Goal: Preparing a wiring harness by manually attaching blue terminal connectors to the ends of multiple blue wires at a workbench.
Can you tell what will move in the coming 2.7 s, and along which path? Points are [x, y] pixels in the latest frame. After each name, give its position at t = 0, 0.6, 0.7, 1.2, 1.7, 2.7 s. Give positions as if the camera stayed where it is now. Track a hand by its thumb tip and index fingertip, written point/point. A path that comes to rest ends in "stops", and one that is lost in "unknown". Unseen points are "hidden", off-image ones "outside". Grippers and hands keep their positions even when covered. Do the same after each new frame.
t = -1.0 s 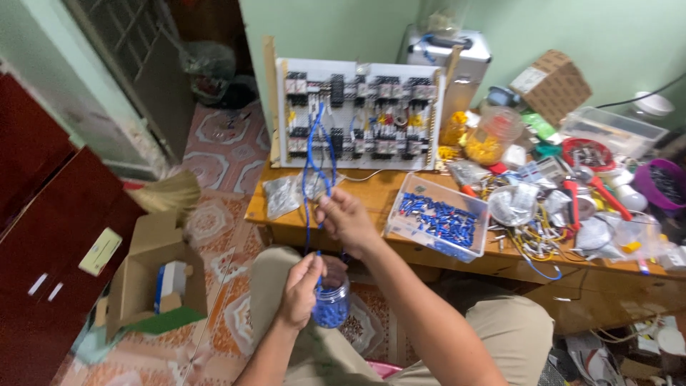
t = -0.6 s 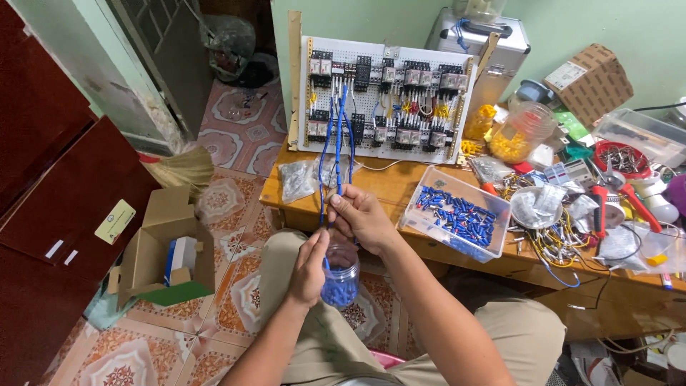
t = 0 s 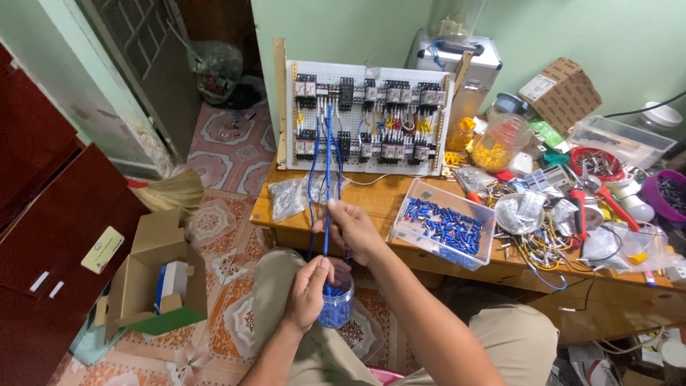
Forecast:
wire threaded with blue sleeves: [328, 188] [326, 186] [327, 187] [336, 185] [341, 179] [326, 185]
left hand: [324, 259]/[327, 282] [319, 259]/[334, 255] [324, 262]/[341, 259] [329, 270]/[348, 282] [339, 259]/[341, 274] [321, 259]/[330, 285]
right hand: [329, 200]/[322, 216] [316, 244]/[317, 255] [318, 250]/[316, 256] [332, 218]/[331, 232] [341, 206]/[334, 219] [340, 179]/[338, 199]

